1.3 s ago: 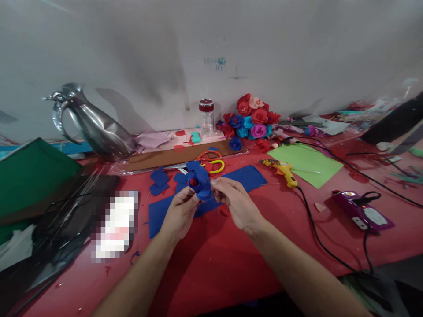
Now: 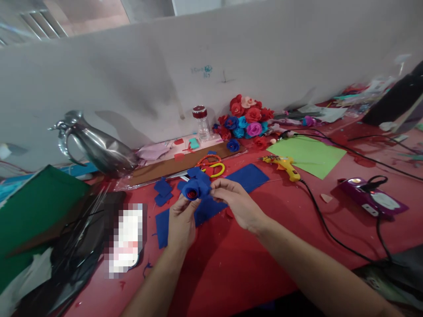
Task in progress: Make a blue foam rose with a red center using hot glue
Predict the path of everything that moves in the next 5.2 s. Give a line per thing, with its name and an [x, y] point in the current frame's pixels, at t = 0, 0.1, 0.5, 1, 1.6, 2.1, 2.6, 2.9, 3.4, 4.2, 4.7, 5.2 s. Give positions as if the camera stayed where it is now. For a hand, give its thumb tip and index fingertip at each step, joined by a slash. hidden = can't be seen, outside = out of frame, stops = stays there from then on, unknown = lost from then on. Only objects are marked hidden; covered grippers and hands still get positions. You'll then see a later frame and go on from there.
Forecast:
blue foam rose with red center on a wire stem: [195, 189] [194, 190] [190, 187] [192, 188] [193, 197] [193, 203] [189, 195] [179, 190] [152, 183] [155, 184] [163, 182] [189, 181]
blue foam petal: hidden hidden hidden hidden hidden hidden hidden hidden [201, 179] [190, 178] [196, 182] [192, 193]
left hand: [201, 197]/[196, 196] [201, 198]/[197, 196] [200, 196]/[195, 198] [201, 197]/[196, 200] [201, 204]/[194, 207] [205, 208]/[198, 209] [200, 200]/[193, 201] [192, 195]/[187, 194] [165, 187]/[162, 191] [167, 188]/[163, 185] [174, 190]/[169, 192] [195, 194]/[193, 195]
right hand: [210, 193]/[212, 194] [213, 189]/[214, 189] [213, 189]/[213, 191] [202, 199]/[198, 201] [203, 198]/[202, 206] [200, 206]/[202, 214] [204, 200]/[201, 202] [218, 181]/[215, 186] [212, 197]/[209, 194] [194, 186]/[194, 188] [200, 179]/[206, 178] [201, 195]/[199, 192]

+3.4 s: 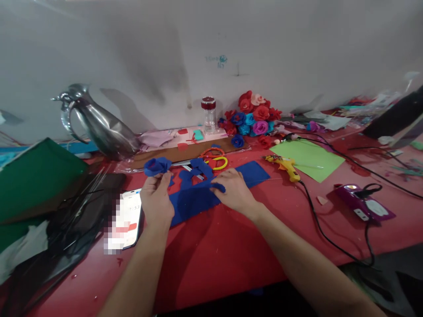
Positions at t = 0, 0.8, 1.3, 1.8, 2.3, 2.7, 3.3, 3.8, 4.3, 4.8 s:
blue foam rose with red center on a wire stem: [157, 166] [160, 168] [168, 167] [195, 169] [204, 171] [206, 171] [193, 175] [194, 174] [195, 175] [198, 175]
blue foam petal: [204, 170] [193, 167] [201, 171] [198, 180] [201, 182] [205, 181] [187, 188] [187, 186] [190, 185] [188, 181]
left hand: [170, 172]/[166, 176] [172, 173]/[167, 170] [180, 176]/[174, 178] [200, 181]/[197, 182] [208, 189]/[203, 185] [206, 186]/[204, 186] [199, 191]/[192, 192] [199, 188]/[191, 190] [200, 185]/[194, 181] [200, 185]/[197, 183]
right hand: [213, 188]/[210, 185] [195, 176]/[195, 178] [205, 169]/[210, 168] [205, 183]/[204, 180] [211, 183]/[205, 183] [210, 181]/[206, 184] [216, 176]/[213, 180] [199, 191]/[198, 188] [199, 188]/[197, 188] [202, 185]/[199, 184]

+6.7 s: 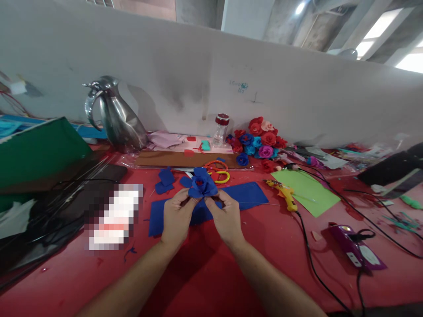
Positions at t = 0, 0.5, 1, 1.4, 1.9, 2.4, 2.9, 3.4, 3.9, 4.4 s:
blue foam rose with red center on a wire stem: [202, 184] [201, 186] [201, 189] [203, 186] [203, 186] [203, 185] [207, 181] [223, 175] [227, 174] [227, 177]
blue foam petal: [196, 192] [194, 193] [193, 197] [194, 195] [195, 193] [194, 190] [191, 186] [203, 190] [193, 198] [183, 192]
left hand: [203, 195]/[205, 191] [202, 196]/[202, 188] [199, 198]/[199, 191] [201, 197]/[201, 191] [203, 196]/[201, 189] [204, 197]/[201, 194] [199, 193]/[192, 194] [203, 201]/[200, 199] [198, 203]/[198, 197] [188, 191]/[187, 189]
right hand: [206, 198]/[202, 197] [205, 197]/[201, 197] [204, 197]/[201, 197] [205, 198]/[202, 198] [205, 197]/[202, 196] [206, 196]/[202, 195] [208, 192]/[210, 194] [220, 185]/[221, 188] [227, 183]/[227, 187] [231, 186]/[229, 186]

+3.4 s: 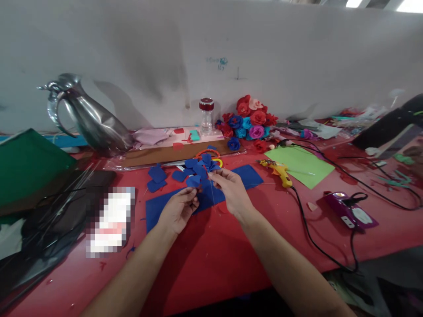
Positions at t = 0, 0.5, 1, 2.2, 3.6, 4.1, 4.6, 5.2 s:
blue foam rose with red center on a wire stem: [209, 164] [215, 162] [218, 165] [213, 168] stops
blue foam petal: [194, 181] [185, 191] [176, 187] [208, 219] [210, 221] [210, 221] [210, 222] [182, 178]
yellow hot glue gun: [280, 171] [280, 171] [280, 171] [272, 173] [245, 227] [249, 224] [274, 186] [278, 175]
left hand: [196, 193]/[192, 191] [190, 195]/[190, 190] [181, 185]/[180, 183] [206, 222]/[214, 209] [204, 222]/[216, 213] [204, 222]/[216, 213] [207, 222]/[212, 217] [183, 180]/[179, 180]
right hand: [208, 174]/[210, 177] [218, 171]/[219, 174] [224, 173]/[222, 173] [266, 183]/[267, 179] [241, 240]/[238, 238] [243, 235]/[241, 231] [265, 194]/[269, 198] [223, 178]/[223, 176]

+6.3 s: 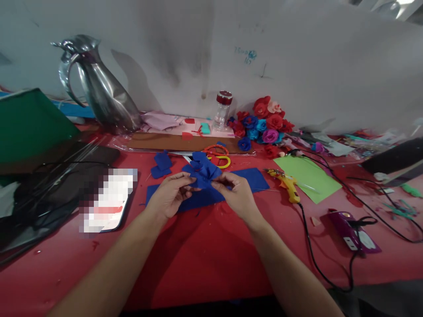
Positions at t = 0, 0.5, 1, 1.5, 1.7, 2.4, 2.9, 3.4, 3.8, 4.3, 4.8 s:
left hand: [197, 181]/[191, 181] [198, 182]/[194, 179] [197, 181]/[192, 180] [195, 178]/[192, 178] [195, 177]/[193, 177] [201, 185]/[197, 180] [206, 184]/[206, 181] [206, 181]/[205, 183] [195, 175]/[193, 183] [203, 183]/[206, 183] [205, 184]/[210, 184]

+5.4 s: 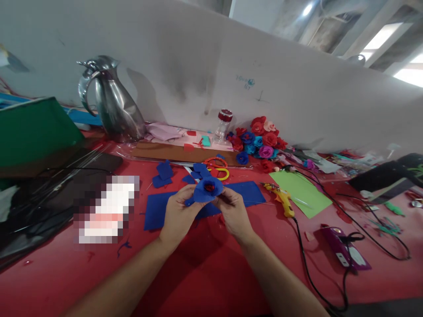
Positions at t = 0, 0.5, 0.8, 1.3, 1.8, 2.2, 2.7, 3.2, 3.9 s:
left hand: [210, 197]/[212, 195] [203, 193]/[205, 189] [191, 189]/[197, 187] [197, 189]/[199, 199] [191, 184]/[193, 188] [208, 194]/[208, 193] [210, 196]/[211, 193] stops

